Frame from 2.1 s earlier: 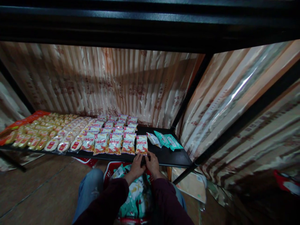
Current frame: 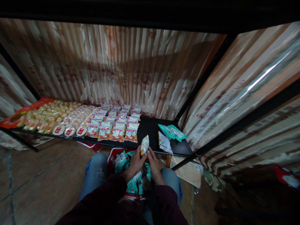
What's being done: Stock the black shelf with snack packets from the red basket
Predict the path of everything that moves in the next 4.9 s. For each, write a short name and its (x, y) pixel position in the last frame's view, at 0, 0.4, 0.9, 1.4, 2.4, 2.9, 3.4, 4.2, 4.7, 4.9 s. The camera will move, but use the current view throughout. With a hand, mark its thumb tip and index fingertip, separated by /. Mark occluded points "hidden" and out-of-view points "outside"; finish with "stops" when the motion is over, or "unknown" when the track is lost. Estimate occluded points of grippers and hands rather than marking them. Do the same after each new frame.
white and orange snack packet with striped edges: (145, 146) (141, 147) (137, 151) (135, 152) (142, 153) (143, 154) (137, 156) (136, 150) (135, 141) (134, 138)
left hand: (145, 154)/(141, 146) (142, 153)/(140, 148) (136, 154)/(137, 152) (135, 157)/(135, 153) (135, 163)/(138, 154) (135, 160)/(135, 155) (134, 154)/(135, 152) (133, 148)/(133, 146) (132, 142)/(129, 138) (132, 141)/(128, 135)
right hand: (148, 151)/(148, 147) (146, 154)/(145, 149) (144, 156)/(143, 151) (142, 157)/(141, 152) (139, 158)/(143, 152) (145, 157)/(145, 152) (143, 156)/(141, 152) (139, 149)/(138, 146) (137, 141)/(137, 139) (136, 139)/(137, 137)

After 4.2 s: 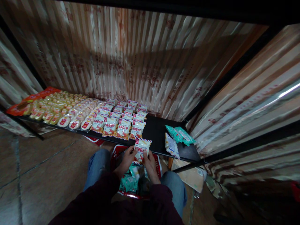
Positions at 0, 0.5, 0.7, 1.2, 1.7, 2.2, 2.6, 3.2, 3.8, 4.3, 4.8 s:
white and orange snack packet with striped edges: (142, 151) (140, 141) (140, 138) (134, 135) (126, 133) stops
left hand: (139, 149)/(139, 146) (138, 142)/(135, 137) (138, 142)/(134, 134) (131, 140)/(128, 133) (121, 137)/(119, 131) (120, 136)/(119, 130) (121, 135)/(119, 130) (121, 135)/(119, 130) (122, 136)/(119, 130) (122, 139)/(118, 131) (123, 138)/(122, 131)
right hand: (145, 150)/(143, 147) (143, 142)/(143, 139) (143, 139)/(143, 137) (137, 137)/(137, 135) (128, 135)/(129, 133) stops

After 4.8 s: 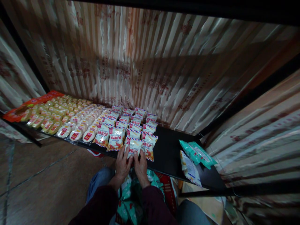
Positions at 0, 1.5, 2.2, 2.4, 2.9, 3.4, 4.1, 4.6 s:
white and orange snack packet with striped edges: (134, 148) (135, 143) (136, 145) (135, 146) (135, 147) (135, 148) (134, 147) (126, 144)
left hand: (130, 156)/(129, 147) (131, 150)/(130, 141) (133, 151)/(129, 141) (135, 153)/(129, 142) (136, 157)/(129, 145) (134, 156)/(128, 146) (133, 156)/(128, 146) (126, 152)/(121, 142)
right hand: (136, 152)/(137, 148) (136, 150)/(139, 143) (143, 155)/(145, 148) (143, 157)/(144, 150) (145, 162)/(146, 154) (139, 159)/(140, 149) (138, 159)/(139, 150) (130, 154)/(131, 145)

